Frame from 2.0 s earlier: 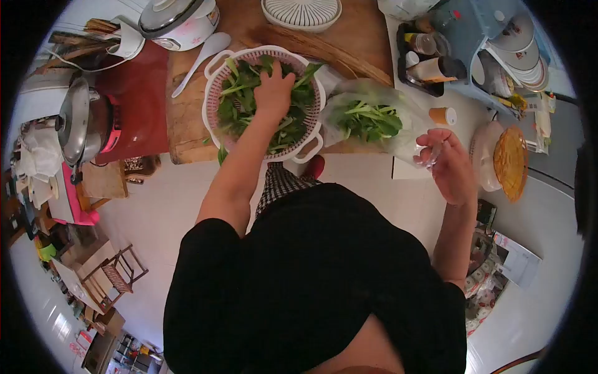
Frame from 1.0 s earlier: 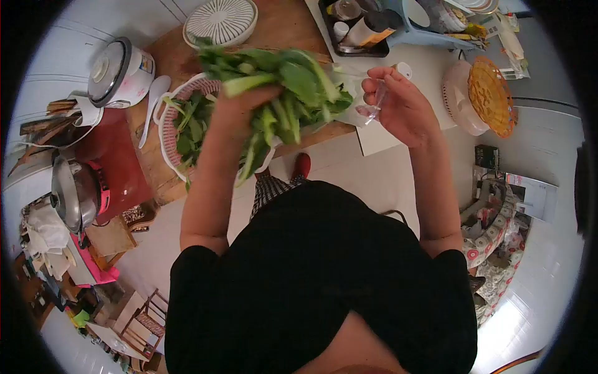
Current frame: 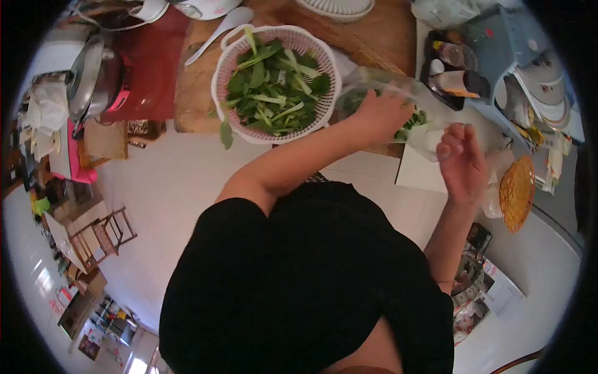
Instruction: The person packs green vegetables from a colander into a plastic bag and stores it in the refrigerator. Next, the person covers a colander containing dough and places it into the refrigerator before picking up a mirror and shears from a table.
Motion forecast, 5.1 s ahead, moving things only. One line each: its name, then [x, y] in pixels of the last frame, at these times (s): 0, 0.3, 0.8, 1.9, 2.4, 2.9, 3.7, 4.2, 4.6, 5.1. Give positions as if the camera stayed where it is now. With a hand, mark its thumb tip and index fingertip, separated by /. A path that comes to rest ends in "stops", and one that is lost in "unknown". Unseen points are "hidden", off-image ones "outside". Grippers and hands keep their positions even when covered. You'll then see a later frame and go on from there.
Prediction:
clear plastic bag: [392, 110] [380, 108] [381, 108] [393, 114] [427, 115] [428, 116] [405, 99] [398, 97] [410, 97] [418, 109]
bunch of leafy greens: [276, 89] [276, 89] [274, 88] [289, 83] [374, 124] [393, 114] hidden hidden hidden hidden
small handful of green leaves: hidden hidden hidden hidden [315, 63] [315, 63] [315, 63] [310, 71] [302, 54] [431, 94]
left hand: [393, 124]/[407, 107] [230, 115]/[228, 105] [264, 68]/[257, 44] [261, 95]/[267, 71] [356, 130]/[373, 112] [399, 103]/[403, 91] [373, 77]/[380, 61] [317, 89]/[311, 62] [300, 73]/[300, 62] [413, 102]/[423, 97]
right hand: [476, 139]/[469, 126] [478, 132]/[472, 123] [468, 124]/[460, 117] [474, 145]/[465, 126] [477, 142]/[470, 119] [449, 151]/[444, 132] [486, 110]/[480, 96] [480, 112]/[474, 97] [483, 119]/[476, 102] [487, 117]/[477, 99]

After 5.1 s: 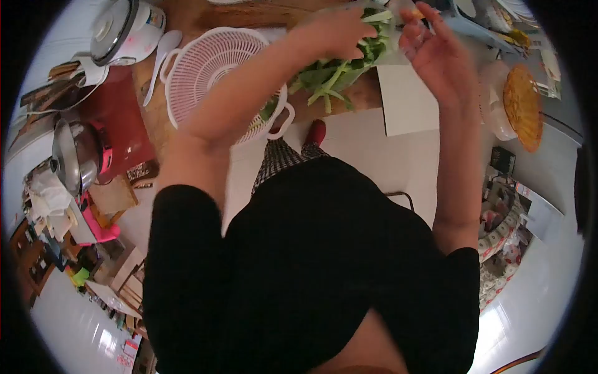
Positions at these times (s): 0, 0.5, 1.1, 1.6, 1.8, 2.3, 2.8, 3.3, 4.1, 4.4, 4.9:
clear plastic bag: [353, 49] [333, 50] [334, 49] [337, 53] [333, 52] [340, 54] [320, 57] [324, 55] [327, 53] stops
small handful of green leaves: [269, 108] [261, 102] [251, 89] [261, 103] [261, 105] [308, 47] hidden hidden hidden hidden hidden
left hand: [360, 44]/[369, 34] [259, 120]/[260, 78] [246, 84]/[249, 75] [254, 115]/[262, 88] [257, 110]/[260, 95] [301, 54]/[296, 42] [240, 121]/[240, 114] [189, 133]/[186, 130] [213, 121]/[212, 122] [214, 124]/[214, 123] [234, 90]/[240, 84]
right hand: [441, 24]/[419, 8] [430, 18]/[411, 6] [435, 30]/[416, 17] [433, 29]/[413, 15] [431, 27]/[411, 12] [434, 34]/[416, 22] [425, 25]/[409, 16] [429, 31]/[411, 14] [434, 36]/[418, 22] [433, 34]/[416, 22] [428, 35]/[413, 23]

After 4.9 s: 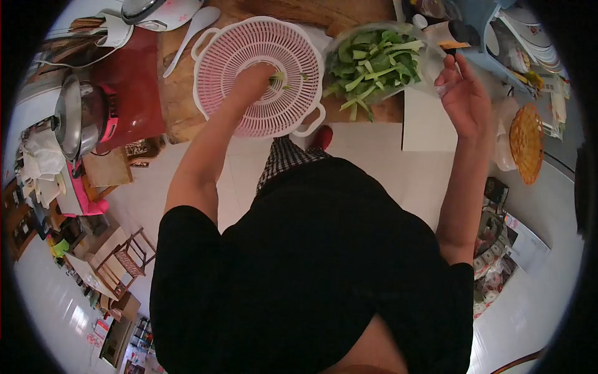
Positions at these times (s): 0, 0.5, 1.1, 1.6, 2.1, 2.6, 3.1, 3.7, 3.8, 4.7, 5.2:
clear plastic bag: [377, 62] [380, 62] [383, 67] [384, 76] [414, 70] [394, 58] [387, 54] [402, 41] [394, 38] [367, 39] [378, 50]
left hand: [266, 79]/[272, 74] [281, 87]/[283, 80] [299, 78]/[306, 67] [300, 76]/[303, 71] [388, 56]/[397, 36] [352, 125]/[351, 127] [346, 77]/[348, 74] [346, 21]/[340, 18] [336, 12]/[336, 14] [313, 16]/[311, 18] [353, 99]/[340, 93]
right hand: [467, 69]/[456, 56] [467, 69]/[456, 56] [468, 79]/[456, 64] [468, 70]/[456, 59] [483, 67]/[474, 58] [473, 22]/[473, 19] [479, 40]/[476, 34] [492, 43]/[489, 35] [481, 41]/[477, 35] [365, 66]/[361, 55] [438, 75]/[435, 67]

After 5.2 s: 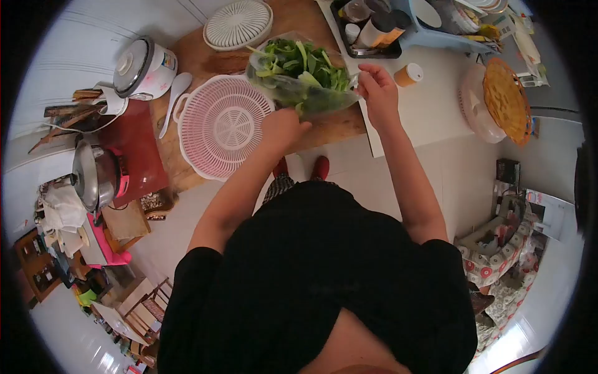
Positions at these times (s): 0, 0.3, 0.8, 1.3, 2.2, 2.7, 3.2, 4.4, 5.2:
clear plastic bag: [301, 75] [306, 73] [320, 77] [307, 77] [312, 84] [317, 86] [326, 91] [332, 94] [319, 90]
left hand: [303, 124]/[292, 123] [304, 121]/[299, 119] [304, 78]/[312, 64] [266, 112]/[271, 113] [246, 64]/[246, 60] [224, 54]/[219, 56] [305, 36]/[302, 30] [323, 98]/[320, 84] [269, 47]/[266, 44]
right hand: [362, 72]/[359, 67] [372, 91]/[369, 82] [374, 100]/[368, 91] [353, 94]/[348, 87] [373, 94]/[368, 88] [382, 105]/[376, 100] [378, 133]/[377, 123] [355, 91]/[352, 74] [368, 155]/[365, 147]

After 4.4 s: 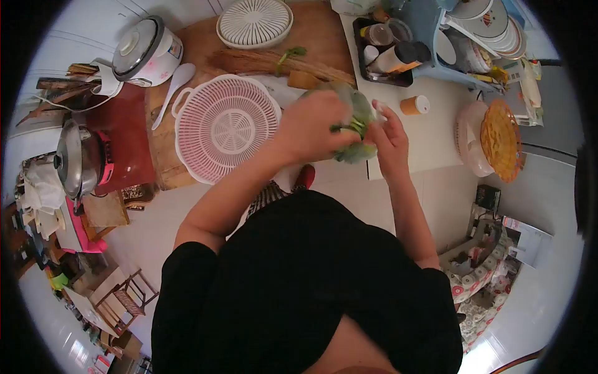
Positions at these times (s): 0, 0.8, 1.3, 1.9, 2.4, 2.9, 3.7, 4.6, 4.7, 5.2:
clear plastic bag: [351, 122] [340, 115] [350, 125] [346, 123] [366, 141] [351, 143] [337, 146] [335, 137] [342, 140] [341, 150]
left hand: [345, 126]/[344, 112] [285, 54]/[282, 49] [316, 100]/[316, 94] [298, 78]/[296, 64] [353, 133]/[358, 122] [339, 110]/[348, 101] [348, 116]/[360, 111] [312, 98]/[306, 99] [321, 109]/[315, 107] [333, 123]/[336, 120]
right hand: [374, 124]/[374, 105] [377, 187]/[376, 180] [397, 157]/[395, 155] [394, 149]/[394, 143] [341, 127]/[347, 102] [349, 116]/[352, 112] [357, 125]/[361, 119] [345, 128]/[344, 129] [341, 127]/[343, 124] [345, 132]/[345, 131]

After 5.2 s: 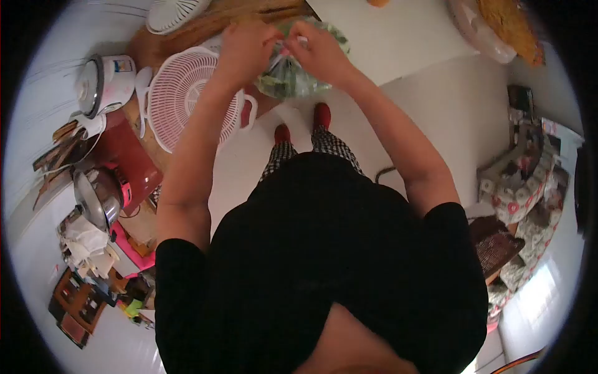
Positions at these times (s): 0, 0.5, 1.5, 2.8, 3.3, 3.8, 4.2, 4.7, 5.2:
clear plastic bag: [297, 65] [268, 101] [545, 227] hidden hidden hidden hidden hidden hidden
left hand: [269, 42]/[275, 37] [260, 70]/[261, 71] [543, 190]/[545, 187] unknown
right hand: [289, 44]/[291, 44] [278, 75]/[280, 71] [545, 208]/[550, 213] unknown

